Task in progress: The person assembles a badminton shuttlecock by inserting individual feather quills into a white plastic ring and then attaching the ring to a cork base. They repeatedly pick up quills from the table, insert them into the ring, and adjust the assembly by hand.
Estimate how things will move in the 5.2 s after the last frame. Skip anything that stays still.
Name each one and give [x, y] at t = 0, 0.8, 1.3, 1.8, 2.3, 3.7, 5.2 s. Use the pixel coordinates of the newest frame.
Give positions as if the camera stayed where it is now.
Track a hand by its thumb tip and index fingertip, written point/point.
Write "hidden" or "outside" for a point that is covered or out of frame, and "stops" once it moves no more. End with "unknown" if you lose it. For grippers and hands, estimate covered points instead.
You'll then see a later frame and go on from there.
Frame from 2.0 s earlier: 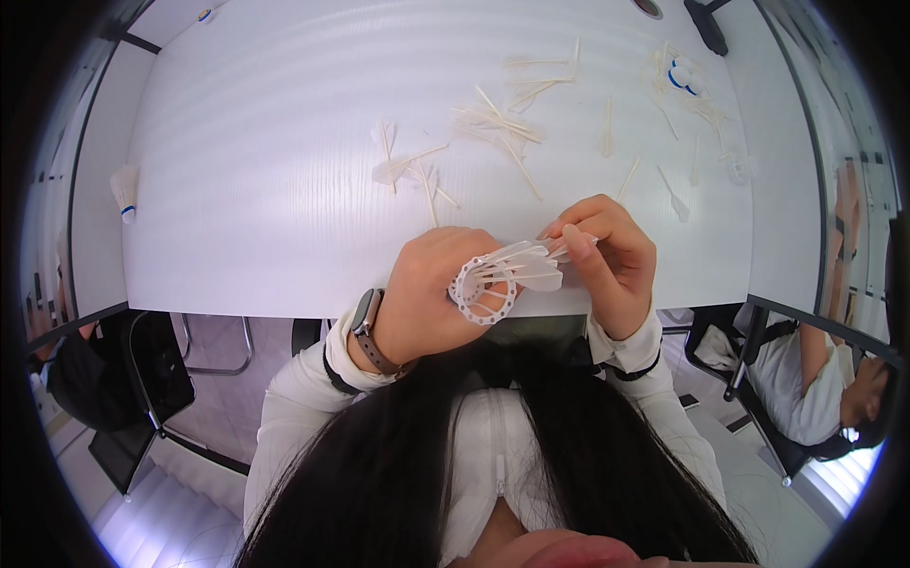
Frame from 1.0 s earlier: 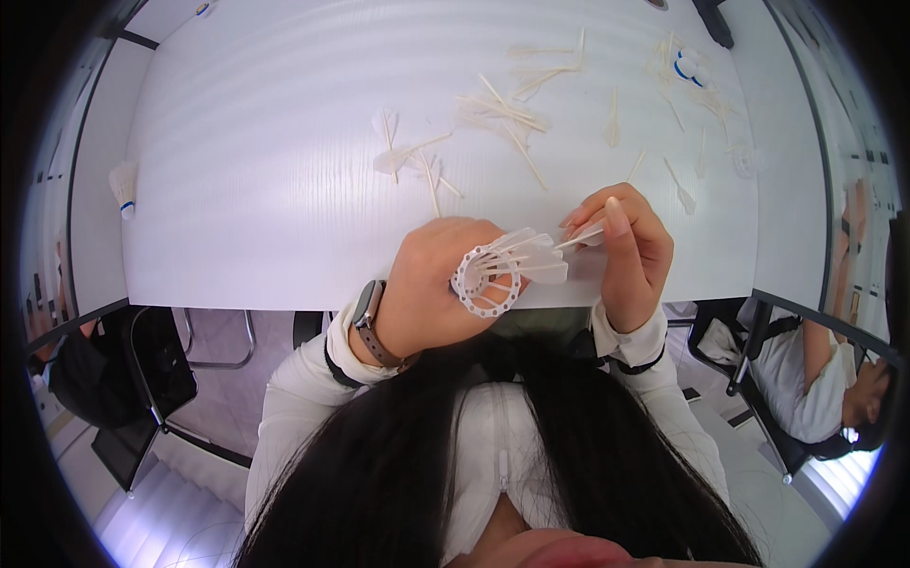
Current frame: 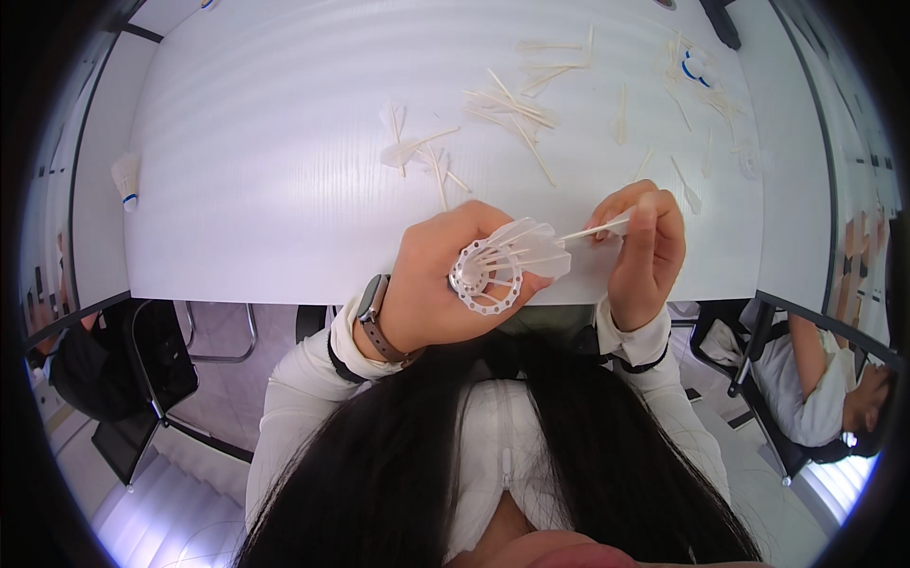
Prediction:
partly assembled shuttlecock with white ring and cork base: [499, 264] [510, 278] [502, 284] [512, 299] [507, 308] [507, 298] [509, 250]
white feather quill: [597, 229] [591, 244] [588, 242] [590, 252] [582, 256] [597, 251] [591, 255]
left hand: [537, 271]/[524, 256] [527, 281]/[523, 268] [519, 280]/[521, 272] [528, 292]/[529, 282] [521, 301]/[526, 290] [541, 293]/[524, 289] [543, 299]/[536, 217]
right hand: [634, 206]/[615, 219] [617, 221]/[602, 236] [652, 223]/[619, 234] [578, 246]/[569, 256] [605, 226]/[586, 254] [624, 220]/[598, 260] [573, 249]/[589, 247]

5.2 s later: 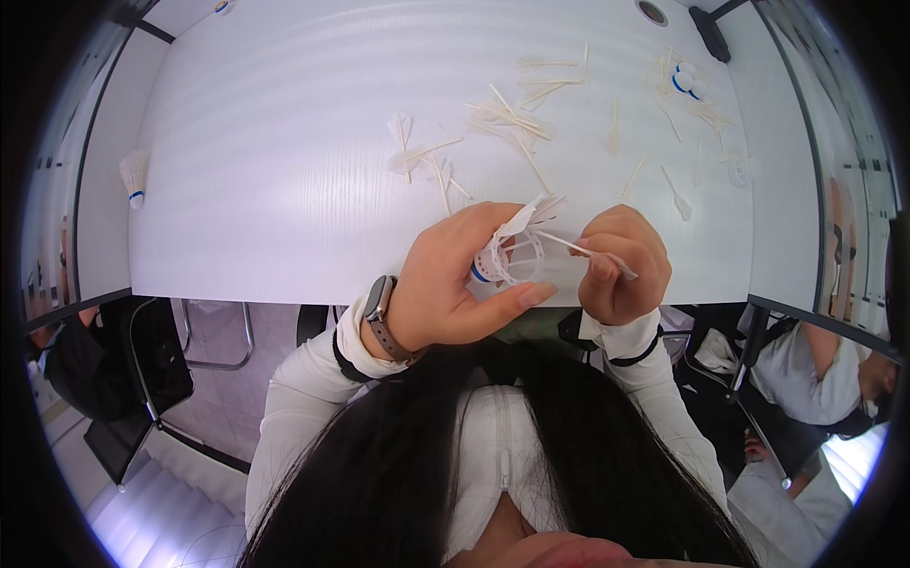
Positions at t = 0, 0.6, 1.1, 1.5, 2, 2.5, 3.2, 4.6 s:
partly assembled shuttlecock with white ring and cork base: [509, 248] [509, 252] [511, 256] [506, 264] stops
white feather quill: [586, 253] [586, 258] [585, 260] [582, 248] [582, 265] [570, 266] [565, 260] [568, 256]
left hand: [541, 295]/[535, 219] [547, 292]/[539, 220] [549, 295]/[543, 224] [531, 300]/[536, 234] [519, 298]/[513, 270] [528, 310]/[522, 261] [533, 313]/[526, 260] [516, 301]/[517, 255]
right hand: [569, 247]/[583, 245] [571, 250]/[586, 259] [576, 249]/[586, 261] [589, 235]/[586, 256] [581, 250]/[589, 262] [585, 262]/[593, 260] [579, 248]/[590, 265] [575, 250]/[584, 258]

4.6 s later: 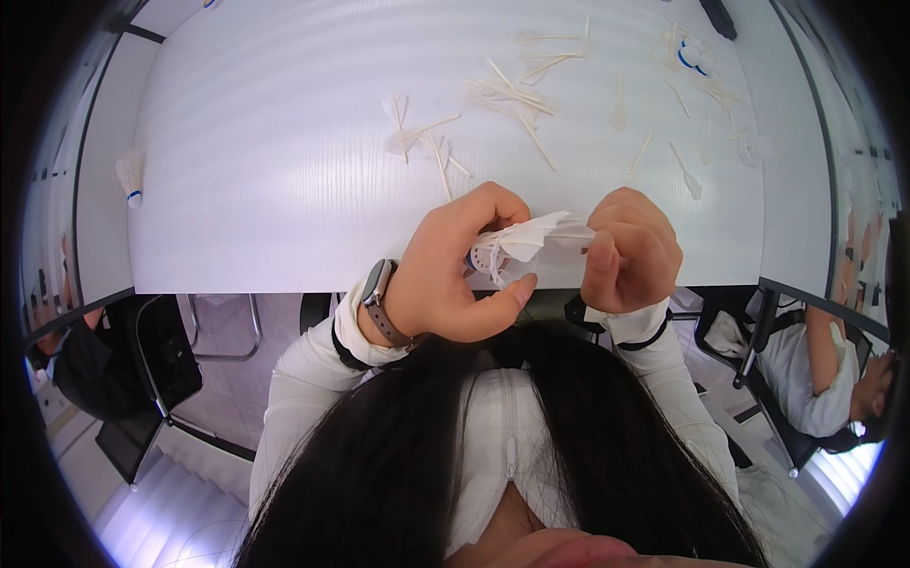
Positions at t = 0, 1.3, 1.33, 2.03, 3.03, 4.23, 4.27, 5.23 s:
partly assembled shuttlecock with white ring and cork base: [510, 247] [511, 249] [511, 249] [512, 248] [508, 252] [502, 211] [502, 210] [518, 244]
white feather quill: [572, 237] [568, 237] [568, 237] [566, 236] [550, 243] [536, 191] [536, 190] [538, 205]
left hand: [518, 285]/[518, 236] [516, 286]/[514, 244] [517, 286]/[515, 244] [520, 288]/[520, 243] [510, 294]/[518, 249] [518, 239]/[516, 199] [518, 239]/[516, 198] [523, 261]/[516, 262]
right hand: [580, 230]/[589, 239] [574, 224]/[585, 235] [574, 225]/[585, 236] [573, 237]/[587, 235] [545, 240]/[568, 248] [564, 299]/[544, 177] [563, 301]/[540, 178] [626, 201]/[577, 165]

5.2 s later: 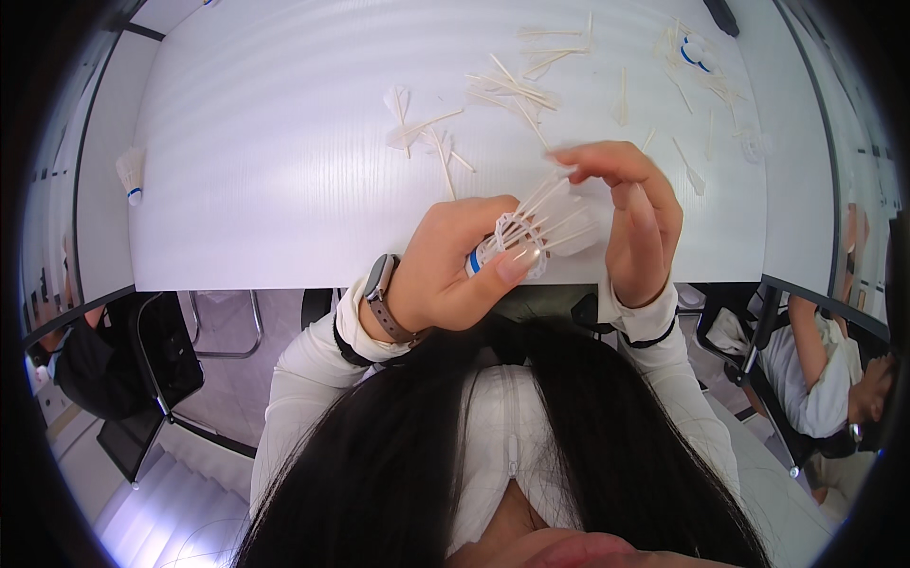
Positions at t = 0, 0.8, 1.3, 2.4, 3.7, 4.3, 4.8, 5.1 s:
partly assembled shuttlecock with white ring and cork base: [523, 239] [532, 263] [547, 268] [544, 245] [513, 229] [511, 228] [499, 220] [501, 225]
white feather quill: [543, 199] [560, 238] [581, 249] [575, 226] hidden hidden hidden hidden
white feather quill: [691, 170] [691, 170] [691, 170] hidden [565, 241] [574, 233] [587, 218] [595, 217]
left hand: [528, 256]/[521, 257] [539, 294]/[521, 270] [557, 297]/[539, 251] [543, 250]/[531, 228] [546, 242]/[535, 202] [530, 235]/[531, 224] [526, 222]/[527, 214] [525, 228]/[526, 221]
right hand: [632, 195]/[583, 159] [571, 262]/[563, 229] [590, 255]/[584, 249] [662, 182]/[674, 157] [602, 251]/[583, 240] [581, 239]/[574, 185] [662, 171]/[657, 122] [581, 226]/[574, 221]

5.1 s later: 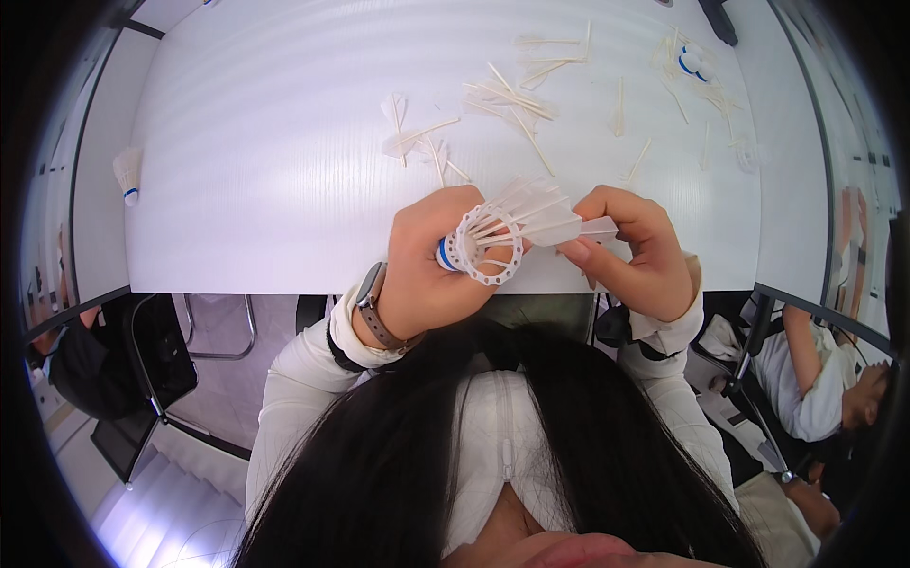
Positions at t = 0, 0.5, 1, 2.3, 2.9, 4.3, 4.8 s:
partly assembled shuttlecock with white ring and cork base: [493, 236] [466, 218] [462, 232] [462, 249] [496, 251] [511, 222] [515, 225]
white feather quill: [586, 230] [564, 211] [558, 231] [566, 216] [577, 215] [586, 226] [562, 223]
left hand: [517, 239]/[518, 231] [501, 227]/[496, 211] [498, 237]/[494, 203] [486, 233]/[485, 221] [516, 250]/[509, 233] [535, 272]/[518, 209] [533, 267]/[518, 215]
right hand: [573, 237]/[566, 232] [654, 204]/[651, 221] [577, 252]/[573, 262] [571, 239]/[578, 234] [587, 212]/[573, 218] [610, 220]/[606, 224] [579, 225]/[569, 217]

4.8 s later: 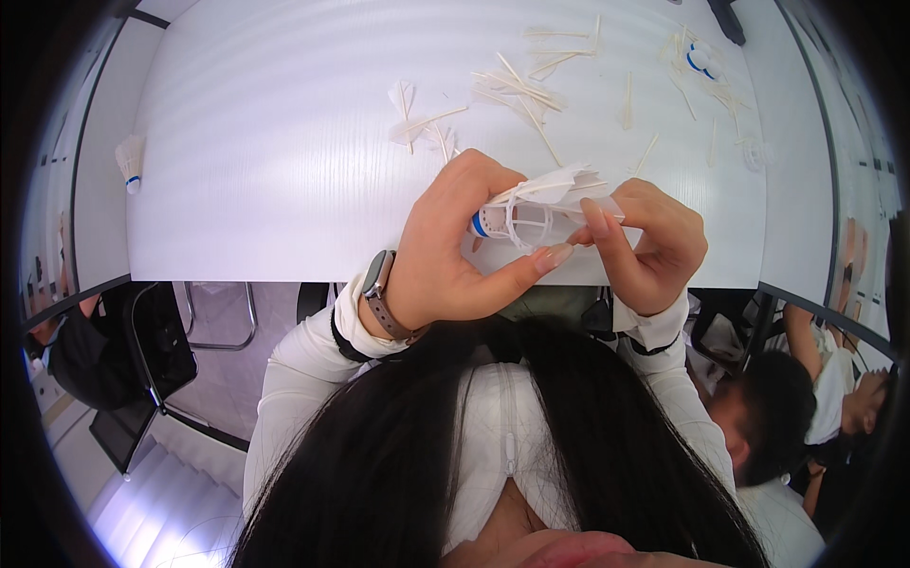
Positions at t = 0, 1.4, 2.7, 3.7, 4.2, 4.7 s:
partly assembled shuttlecock with white ring and cork base: [526, 213] [528, 218] [531, 218] [455, 175] [466, 172] [448, 181]
white feather quill: [539, 131] [539, 131] [539, 131] hidden hidden [526, 202]
left hand: [543, 255]/[530, 203] [545, 262]/[526, 209] [548, 260]/[532, 208] [491, 213]/[469, 130] [496, 211]/[473, 125] [536, 235]/[492, 193]
right hand: [589, 214]/[580, 206] [588, 212]/[581, 207] [592, 203]/[594, 209] [539, 201]/[551, 156] [561, 181]/[558, 146] [559, 230]/[551, 218]

